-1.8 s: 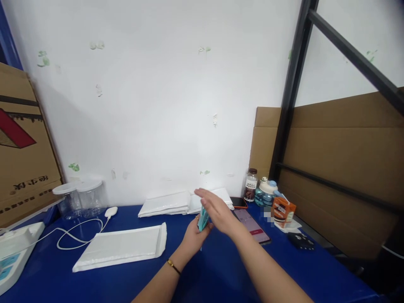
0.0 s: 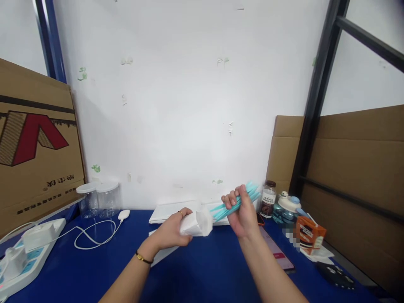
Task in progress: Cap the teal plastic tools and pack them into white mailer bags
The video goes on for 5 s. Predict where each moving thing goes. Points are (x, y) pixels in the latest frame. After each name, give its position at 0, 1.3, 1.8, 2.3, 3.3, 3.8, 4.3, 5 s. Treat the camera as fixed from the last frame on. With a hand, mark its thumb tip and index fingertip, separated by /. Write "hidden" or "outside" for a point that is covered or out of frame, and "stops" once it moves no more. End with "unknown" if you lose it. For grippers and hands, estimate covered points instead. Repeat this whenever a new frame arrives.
white bubble mailer: (180, 233) (169, 226) (186, 239) (211, 251) (226, 210) (222, 208) stops
white bubble mailer: (172, 210) (172, 210) (172, 210) (172, 210) (172, 210) (172, 210) (169, 209) (183, 230)
left hand: (188, 239)/(194, 221) (189, 223)/(160, 199) (185, 246)/(183, 226) (187, 266)/(190, 240) (180, 277)/(187, 249) (181, 282)/(190, 255) (182, 272)/(182, 247) (171, 219)/(177, 208)
right hand: (242, 186)/(237, 198) (184, 215)/(185, 195) (210, 225)/(206, 216) unknown

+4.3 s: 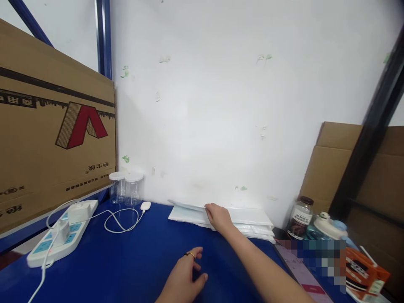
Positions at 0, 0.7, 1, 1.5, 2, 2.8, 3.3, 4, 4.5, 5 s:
white bubble mailer: (193, 208) (210, 234) (225, 222) (198, 216) (184, 237) (191, 237) (185, 235) (171, 244) (159, 252) (159, 236)
bunch of teal plastic tools: hidden hidden (245, 263) (234, 247) (231, 266) (253, 267) (253, 267) (237, 265) (239, 267) (236, 261)
left hand: (203, 277)/(203, 249) (198, 220)/(202, 209) (229, 213)/(220, 200) (192, 206)/(192, 200) (163, 219)/(173, 212) (177, 225)/(184, 220) (176, 226)/(181, 219) unknown
right hand: (208, 211)/(204, 211) (233, 237)/(228, 232) (239, 234)/(230, 235) (244, 232)/(243, 246) (241, 240)/(243, 249) (218, 264)/(219, 257) (219, 265)/(216, 263) (245, 260)/(246, 263) (257, 299)/(239, 245) (245, 280)/(236, 253)

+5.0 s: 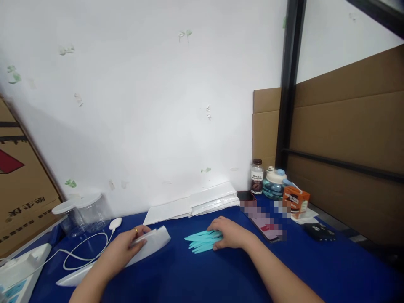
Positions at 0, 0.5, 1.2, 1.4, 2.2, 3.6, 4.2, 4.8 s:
white bubble mailer: (120, 255) (142, 241) (136, 241) stops
left hand: (140, 236)/(140, 231) (157, 258)/(158, 249) (199, 229)/(199, 231) (195, 225)/(196, 226) (204, 230)/(203, 233) (196, 223)/(198, 219) (199, 226)/(198, 228) (204, 233)/(203, 235)
right hand: (216, 252)/(207, 232) (223, 224)/(216, 222) (218, 229)/(221, 227) (222, 220)/(226, 220) (216, 231)/(218, 230) (225, 219)/(225, 218) (222, 223)/(224, 223) (222, 233)/(223, 230)

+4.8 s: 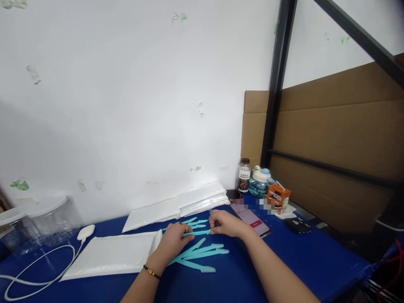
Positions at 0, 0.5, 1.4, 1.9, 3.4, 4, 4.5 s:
left hand: (193, 236)/(192, 238) (184, 228)/(182, 226) (190, 236)/(189, 235) (183, 230)/(184, 233) unknown
right hand: (212, 234)/(213, 230) (208, 230)/(206, 227) (218, 245)/(218, 240) (212, 227)/(213, 226) (215, 216)/(212, 218) (209, 254)/(205, 244) (208, 265)/(206, 260)

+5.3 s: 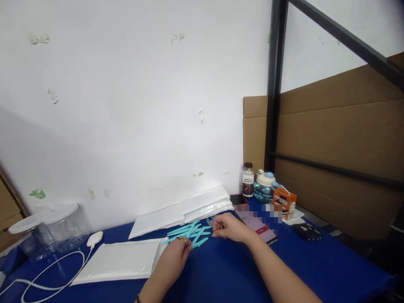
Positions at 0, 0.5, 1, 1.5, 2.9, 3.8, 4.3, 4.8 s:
teal plastic tool: (198, 243) (201, 252) (197, 248) (195, 244) (192, 277) (196, 279) stops
small clear plastic cap: hidden hidden (214, 228) (207, 231) (208, 261) (214, 270) stops
small clear plastic cap: hidden hidden hidden hidden hidden (214, 227) (209, 224) (207, 233)
left hand: (190, 247)/(192, 252) (195, 254)/(197, 261) (195, 253)/(194, 257) (191, 246)/(196, 254) (191, 253)/(191, 254) (184, 244)/(186, 250) (185, 236)/(183, 250) (186, 238)/(186, 250)
right hand: (214, 237)/(215, 235) (229, 224)/(223, 224) (220, 233)/(218, 234) (209, 229)/(209, 231) (211, 263)/(212, 262) (217, 230)/(217, 233) (213, 225)/(214, 223) (209, 236)/(209, 233)

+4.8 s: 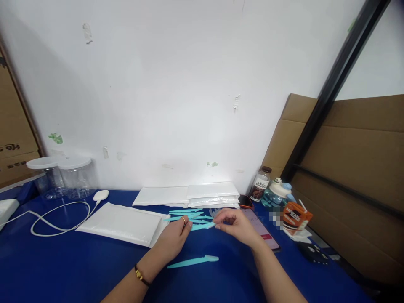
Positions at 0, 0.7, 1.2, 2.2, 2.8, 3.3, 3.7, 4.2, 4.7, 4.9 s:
teal plastic tool: (198, 227) (199, 250) stops
teal plastic tool: hidden (194, 228) (195, 231) (197, 225) (197, 224) (197, 225) (198, 243) stops
teal plastic tool: hidden hidden hidden hidden hidden hidden (200, 223) (198, 223) (197, 233) (198, 233)
small clear plastic cap: (214, 223) (215, 252) stops
small clear plastic cap: hidden hidden (216, 220) (212, 219) (212, 218) (208, 222) (210, 241) stops
small clear plastic cap: hidden hidden hidden hidden hidden hidden hidden (219, 216) (210, 232) (208, 234)
left hand: (191, 221)/(188, 232) (186, 229)/(187, 227) (187, 231)/(186, 232) (187, 227)/(189, 228) (188, 226)/(190, 228) (189, 227)/(190, 229) (191, 237)/(192, 234) (185, 221)/(186, 226) (187, 230)/(187, 237) (187, 231)/(188, 237)
right hand: (217, 227)/(216, 224) (220, 217)/(221, 220) (223, 226)/(216, 220) (215, 216)/(216, 220) (215, 215)/(216, 219) (211, 219)/(213, 223) (226, 210)/(226, 213) (222, 218)/(219, 218) (214, 233)/(214, 236) (213, 234)/(212, 237)

